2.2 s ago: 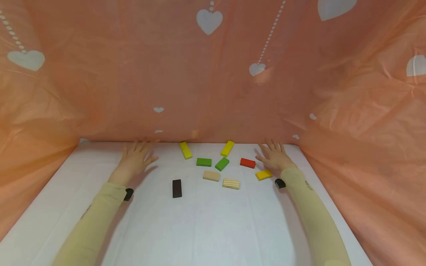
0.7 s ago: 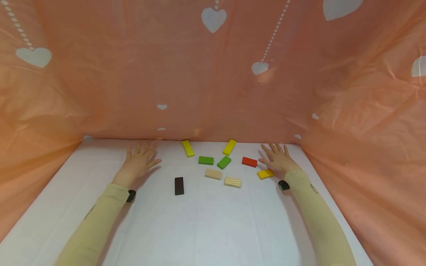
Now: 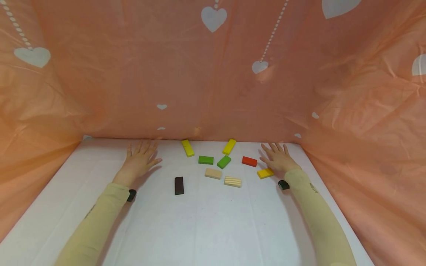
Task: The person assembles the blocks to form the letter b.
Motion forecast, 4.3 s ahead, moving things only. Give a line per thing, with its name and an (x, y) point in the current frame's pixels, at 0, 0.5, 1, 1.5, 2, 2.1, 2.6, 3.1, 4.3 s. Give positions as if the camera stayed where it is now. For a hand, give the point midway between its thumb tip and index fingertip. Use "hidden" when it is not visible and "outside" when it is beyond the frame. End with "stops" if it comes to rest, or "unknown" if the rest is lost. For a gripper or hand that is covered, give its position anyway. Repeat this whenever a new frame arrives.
left hand: (156, 152) (156, 150) (155, 150) (159, 146) (159, 150) (160, 150) (164, 155) (169, 167) (178, 182)
right hand: (259, 152) (259, 152) (260, 151) (261, 147) (258, 140) (256, 138) (245, 136) (227, 142) (208, 156)

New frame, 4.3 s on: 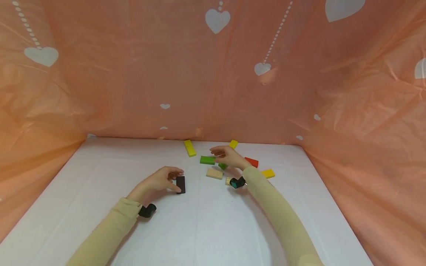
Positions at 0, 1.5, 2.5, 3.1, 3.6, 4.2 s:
dark brown block: (181, 185) (180, 184) (181, 186) (182, 184) (185, 187) (190, 203)
green block: (208, 160) (207, 160) (207, 162) (209, 158) (211, 158) (208, 173)
left hand: (179, 181) (179, 186) (180, 186) (180, 183) (181, 186) (186, 201)
right hand: (209, 156) (206, 159) (204, 161) (207, 158) (209, 159) (206, 174)

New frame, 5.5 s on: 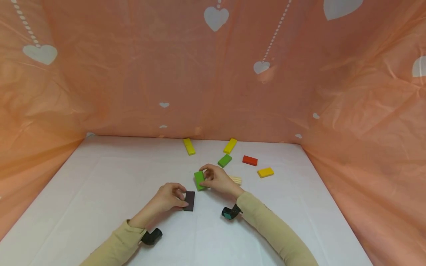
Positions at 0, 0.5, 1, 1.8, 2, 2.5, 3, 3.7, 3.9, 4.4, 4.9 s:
right hand: (196, 178) (192, 178) (192, 180) (192, 183) (193, 183) (193, 184) (194, 184) (198, 165) (199, 158) (197, 146) (192, 149)

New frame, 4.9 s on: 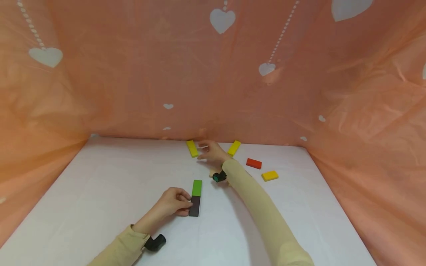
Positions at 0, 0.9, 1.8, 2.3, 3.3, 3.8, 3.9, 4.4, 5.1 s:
long yellow block: (192, 149) (193, 149) (194, 149) (197, 154) (197, 156) (197, 156) (196, 157) (190, 164) (199, 165)

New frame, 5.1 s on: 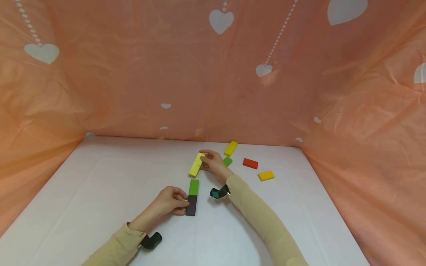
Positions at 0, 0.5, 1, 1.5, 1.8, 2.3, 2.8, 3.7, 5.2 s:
right hand: (197, 155) (197, 156) (196, 161) (194, 162) (194, 163) (195, 164) (194, 164) (222, 143) (228, 148)

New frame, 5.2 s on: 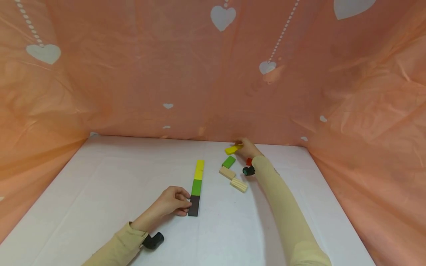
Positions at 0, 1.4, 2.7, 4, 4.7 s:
long yellow block: (234, 149) (233, 152) (221, 140) (205, 148) (204, 149)
right hand: (231, 147) (230, 152) (221, 136) (206, 142) (204, 144)

